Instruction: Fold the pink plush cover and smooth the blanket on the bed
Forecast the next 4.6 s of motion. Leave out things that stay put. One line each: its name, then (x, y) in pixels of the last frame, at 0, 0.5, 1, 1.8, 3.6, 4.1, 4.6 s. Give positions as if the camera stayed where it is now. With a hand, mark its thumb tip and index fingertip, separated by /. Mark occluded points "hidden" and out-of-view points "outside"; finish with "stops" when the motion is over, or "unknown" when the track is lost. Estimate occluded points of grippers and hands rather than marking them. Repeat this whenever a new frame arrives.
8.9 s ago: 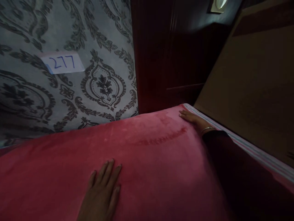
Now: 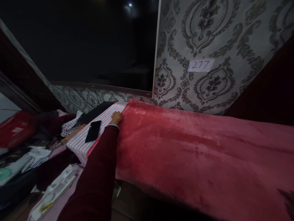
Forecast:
pink plush cover: (211, 150) (215, 150) (224, 160) (241, 169) (211, 160) (217, 162) (200, 149)

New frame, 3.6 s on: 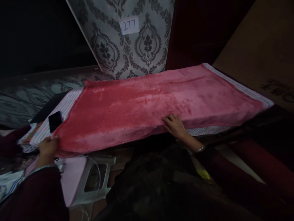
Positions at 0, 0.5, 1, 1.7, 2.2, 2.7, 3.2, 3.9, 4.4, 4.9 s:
pink plush cover: (152, 103) (150, 101) (144, 99) (144, 99) (148, 93) (149, 91) (145, 97) stops
right hand: (165, 124)/(162, 120) (165, 122)/(163, 124) (191, 112)/(191, 105) (228, 102)/(230, 98) (256, 99)/(258, 100) (259, 104)/(262, 103) (218, 97)/(223, 94) (184, 103)/(185, 98) (164, 104)/(163, 98) (187, 101)/(187, 96)

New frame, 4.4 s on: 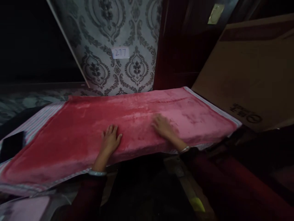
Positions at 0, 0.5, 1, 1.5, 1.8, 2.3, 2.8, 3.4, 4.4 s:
left hand: (118, 134)/(115, 127) (120, 133)/(118, 127) (120, 134)/(118, 128) (118, 134)/(117, 128) (117, 135)/(116, 128) (122, 115)/(120, 111) (126, 115)/(123, 112) (126, 115)/(124, 112) (125, 118)/(122, 114)
right hand: (152, 124)/(152, 117) (174, 120)/(174, 115) (179, 116)/(181, 113) (158, 111)/(157, 106) (204, 111)/(206, 110) (151, 111)/(149, 106) (177, 102)/(176, 99) (161, 101)/(160, 97) (189, 93)/(190, 94)

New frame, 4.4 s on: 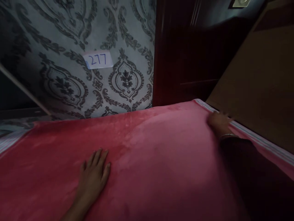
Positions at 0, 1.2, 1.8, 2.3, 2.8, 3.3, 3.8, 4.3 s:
left hand: (105, 163)/(105, 152) (104, 165)/(104, 154) (107, 156)/(106, 147) (109, 156)/(108, 146) (108, 155)/(107, 146) (110, 156)/(109, 146) (109, 160)/(108, 147) (131, 176)/(131, 158)
right hand: (208, 112)/(209, 112) (205, 106)/(203, 107) (151, 197)/(147, 171) outside (254, 159)/(254, 151) (235, 208)/(230, 178) (230, 183)/(220, 163) (191, 181)/(187, 163)

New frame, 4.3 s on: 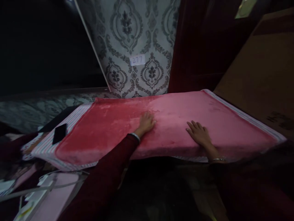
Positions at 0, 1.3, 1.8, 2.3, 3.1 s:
left hand: (155, 121)/(154, 116) (97, 136)/(96, 131) (96, 126)/(95, 122) (136, 118)/(136, 113) (96, 114)/(93, 112)

